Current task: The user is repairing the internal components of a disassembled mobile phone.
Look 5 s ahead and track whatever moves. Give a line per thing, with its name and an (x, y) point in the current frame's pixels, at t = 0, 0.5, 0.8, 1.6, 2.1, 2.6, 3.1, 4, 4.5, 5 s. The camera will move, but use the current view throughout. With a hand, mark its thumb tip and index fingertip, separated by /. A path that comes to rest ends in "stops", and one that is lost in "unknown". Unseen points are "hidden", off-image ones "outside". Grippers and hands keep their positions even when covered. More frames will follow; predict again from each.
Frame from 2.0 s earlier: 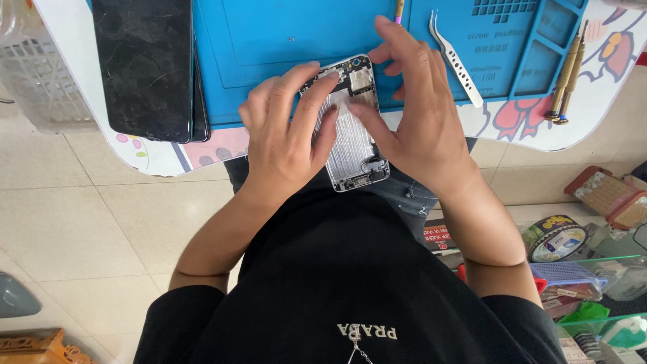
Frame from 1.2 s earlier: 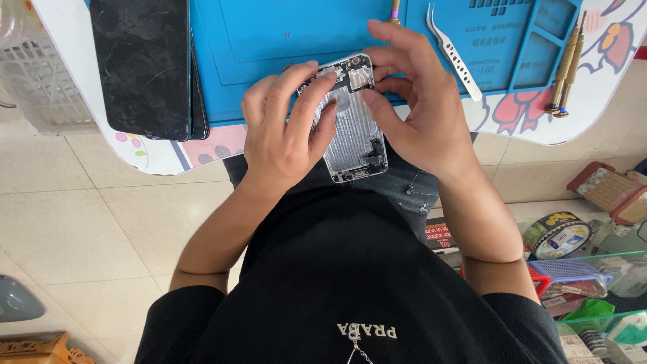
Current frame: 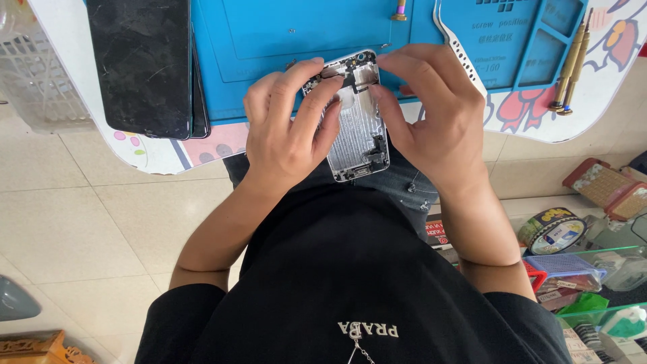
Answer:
silver phone rear housing: (349, 116) (349, 115) (348, 115) (351, 115) (351, 115) (352, 116) (359, 121) (361, 130) stops
black flex cable with metal bracket: (348, 80) (345, 87) (343, 88) (348, 89) (340, 87) (339, 86) (350, 94) (353, 101) (357, 99) (360, 99)
left hand: (335, 100)/(335, 80) (336, 100)/(336, 77) (336, 99)/(331, 70) (339, 99)/(333, 68) (330, 102)/(350, 80) (333, 105)/(350, 83) (342, 106)/(350, 74) (351, 89)/(343, 82) (356, 118)/(369, 90) (352, 107)/(365, 77)
right hand: (377, 83)/(386, 67) (380, 88)/(372, 72) (361, 87)/(358, 72) (382, 83)/(383, 53) (407, 78)/(384, 50) (377, 78)/(377, 54) (382, 79)/(382, 57) (384, 88)/(385, 63) stops

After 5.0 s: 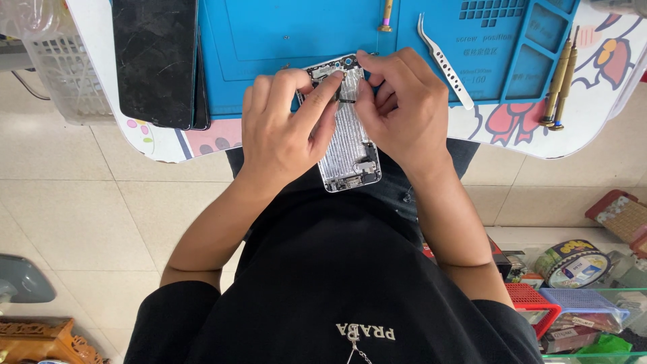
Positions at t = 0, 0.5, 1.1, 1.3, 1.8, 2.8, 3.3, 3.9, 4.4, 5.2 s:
left hand: (332, 103)/(340, 74) (330, 111)/(342, 84) (328, 93)/(335, 71) (340, 84)/(345, 68) (337, 80)/(332, 71) (325, 102)/(333, 78) stops
right hand: (362, 84)/(359, 59) (361, 84)/(359, 59) (362, 84)/(358, 61) (362, 85)/(356, 61) (359, 86)/(356, 61) (359, 86)/(356, 61) (357, 85)/(356, 62) (348, 98)/(355, 58) (354, 92)/(353, 61) (362, 89)/(359, 65)

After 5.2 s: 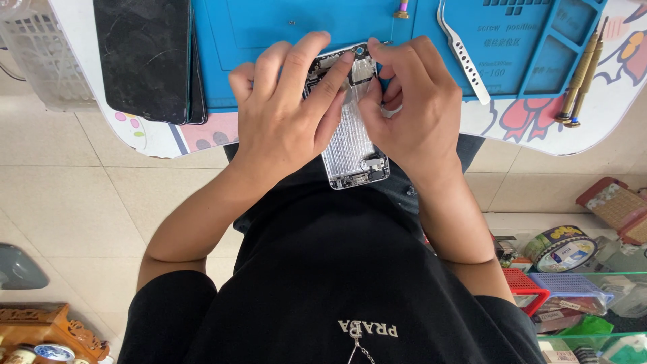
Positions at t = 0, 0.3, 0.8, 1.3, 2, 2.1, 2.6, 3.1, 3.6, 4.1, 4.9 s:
left hand: (336, 94)/(340, 60) (333, 98)/(341, 61) (329, 96)/(344, 65) (329, 98)/(340, 62) (337, 99)/(339, 61) (334, 97)/(337, 59) (327, 98)/(337, 59) (325, 97)/(331, 61) (287, 75)/(284, 45) (287, 63)/(282, 56) (283, 49)/(269, 50)
right hand: (375, 81)/(374, 55) (374, 82)/(373, 49) (374, 80)/(373, 54) (375, 81)/(373, 51) (375, 81)/(357, 58) (374, 82)/(361, 63) (374, 84)/(358, 60) (378, 86)/(357, 63) (363, 87)/(351, 59) (363, 89)/(348, 57) (368, 84)/(348, 57)

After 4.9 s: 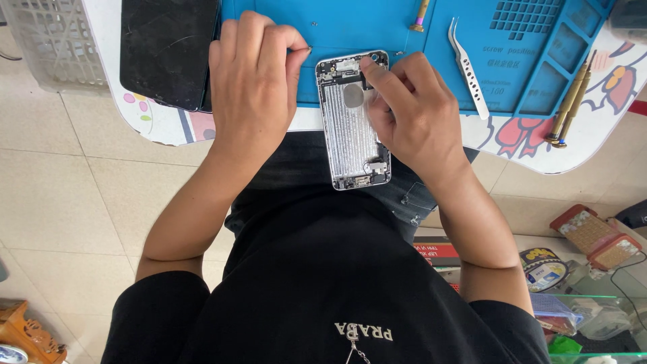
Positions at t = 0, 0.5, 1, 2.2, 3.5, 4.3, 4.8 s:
tiny metal part: (309, 48) (359, 57) hidden hidden hidden hidden hidden
left hand: (305, 51)/(292, 50) (353, 59)/(349, 58) (346, 91)/(353, 68) (356, 102)/(368, 65) (357, 134)/(365, 69) (353, 125)/(362, 70) (354, 129)/(361, 72)
right hand: (381, 91)/(366, 63) (382, 91)/(367, 65) (382, 90)/(366, 63) (385, 89)/(384, 62) (387, 87)/(375, 68) stops

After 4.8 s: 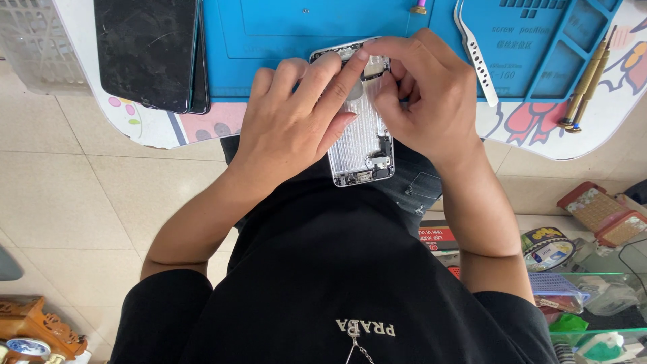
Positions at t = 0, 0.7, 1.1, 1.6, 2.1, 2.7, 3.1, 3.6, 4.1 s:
left hand: (351, 119)/(356, 59) (343, 109)/(350, 58) (340, 106)/(352, 58) (338, 77)/(345, 51) (346, 72)/(355, 55) (344, 80)/(362, 56) (341, 80)/(361, 56) (344, 74)/(354, 56) (347, 82)/(355, 64)
right hand: (387, 73)/(376, 54) (388, 75)/(377, 58) (388, 73)/(378, 53) (388, 76)/(382, 42) (388, 80)/(395, 55) (386, 80)/(394, 56) (388, 82)/(388, 55) (391, 82)/(379, 56) (390, 83)/(393, 52)

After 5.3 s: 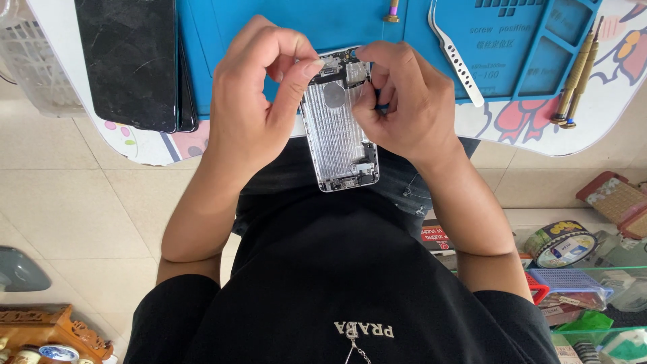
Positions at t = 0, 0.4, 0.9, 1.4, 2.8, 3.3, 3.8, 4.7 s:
silver phone rear housing: (339, 119) (337, 120) (334, 119) (333, 114) (330, 111) stops
black flex cable with metal bracket: (339, 75) (338, 74) (331, 74) (332, 70) (336, 70) (333, 65) stops
left hand: (320, 60)/(306, 67) (338, 56)/(323, 59) (320, 59)/(308, 72) (318, 67)/(322, 74) (326, 69)/(323, 71) (322, 86)/(326, 69) (319, 87)/(324, 45) (326, 89)/(324, 39)
right hand: (368, 84)/(366, 53) (367, 83)/(363, 59) (361, 80)/(362, 55) (364, 76)/(366, 56) (354, 74)/(360, 73) (350, 51)/(361, 48) (352, 44)/(361, 50) (348, 79)/(343, 54)

